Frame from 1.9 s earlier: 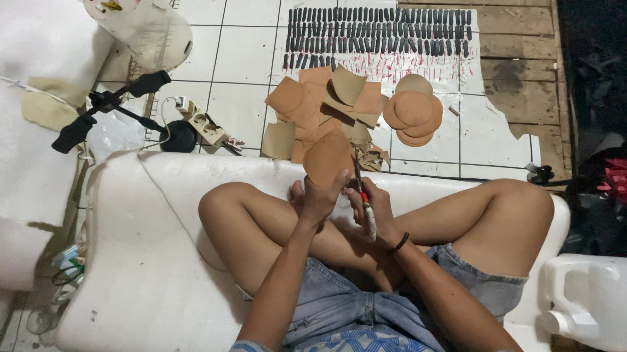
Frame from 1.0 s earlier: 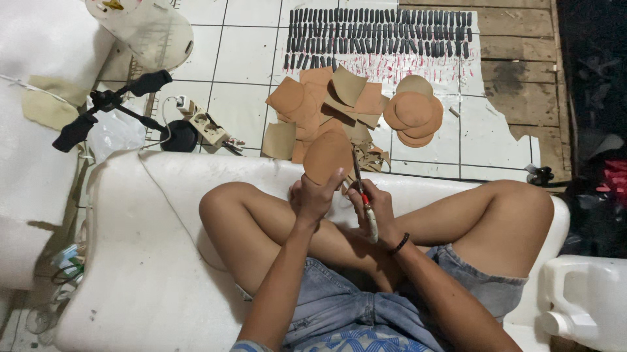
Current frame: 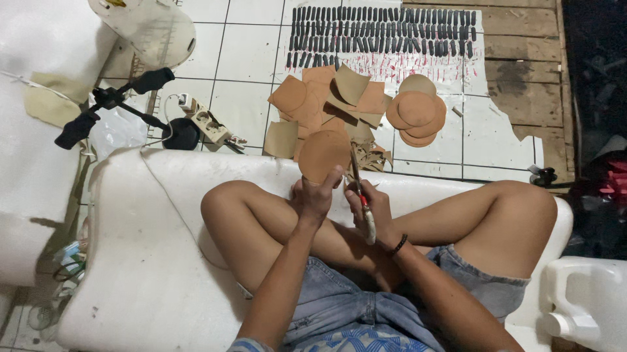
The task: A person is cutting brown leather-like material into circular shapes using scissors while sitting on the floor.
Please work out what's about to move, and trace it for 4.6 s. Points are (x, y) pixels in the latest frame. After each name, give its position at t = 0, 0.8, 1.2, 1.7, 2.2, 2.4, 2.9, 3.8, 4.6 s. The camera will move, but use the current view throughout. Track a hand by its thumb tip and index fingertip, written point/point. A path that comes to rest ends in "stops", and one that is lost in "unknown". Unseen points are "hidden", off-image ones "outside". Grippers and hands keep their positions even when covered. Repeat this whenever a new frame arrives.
left hand: (346, 168)/(342, 183) (352, 179)/(348, 169) (348, 175)/(345, 179) (343, 176)/(337, 194) (345, 172)/(337, 173) (343, 171)/(342, 178) (347, 173)/(347, 175) (344, 168)/(340, 190) (353, 181)/(341, 166)

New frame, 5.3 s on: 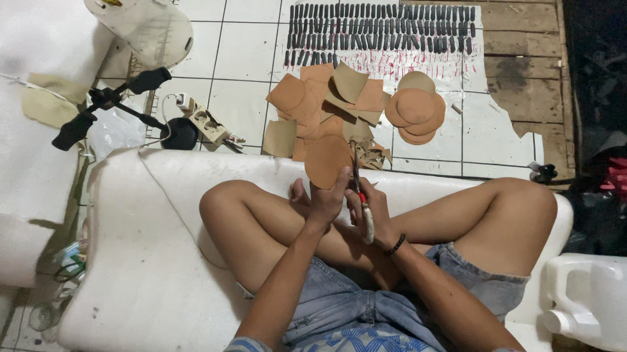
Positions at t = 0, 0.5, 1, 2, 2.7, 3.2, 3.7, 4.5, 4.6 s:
brown leather piece: (327, 161) (325, 160) (322, 156) (328, 159) (351, 166) (328, 158) stops
scissors with red and white handles: (362, 195) (361, 195) (359, 196) (364, 193) (385, 179) (366, 190) stops
left hand: (349, 177)/(339, 164) (345, 176)/(335, 162) (348, 164)/(333, 176) (346, 172)/(337, 167) (363, 184)/(357, 189) (341, 166)/(345, 188) (345, 169)/(346, 188) (340, 167)/(341, 183) (339, 168)/(338, 185)
right hand: (347, 197)/(349, 199) (348, 196)/(348, 198) (349, 197)/(348, 199) (352, 194)/(351, 196) (372, 177)/(372, 190) (357, 187)/(349, 190) (352, 189)/(346, 195) stops

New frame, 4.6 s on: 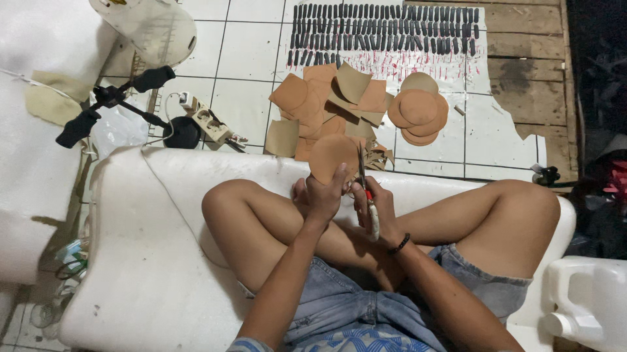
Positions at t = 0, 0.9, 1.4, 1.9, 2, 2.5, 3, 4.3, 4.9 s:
left hand: (341, 168)/(340, 184) (349, 175)/(347, 174) (345, 170)/(340, 176) (348, 170)/(345, 185) (351, 172)/(349, 184) (346, 170)/(343, 176) (345, 171)/(344, 187) (346, 172)/(343, 170) (342, 174)/(340, 174)

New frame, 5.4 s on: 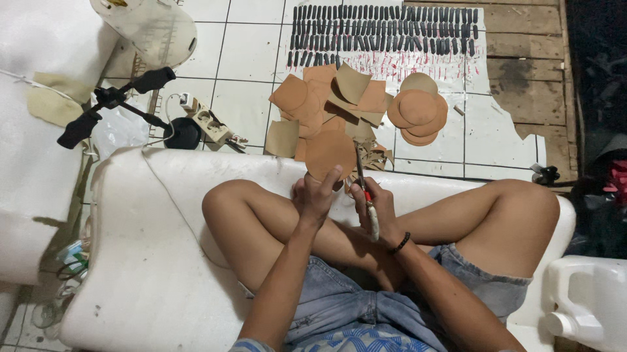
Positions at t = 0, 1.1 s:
left hand: (341, 169)/(337, 181) (333, 163)/(324, 167)

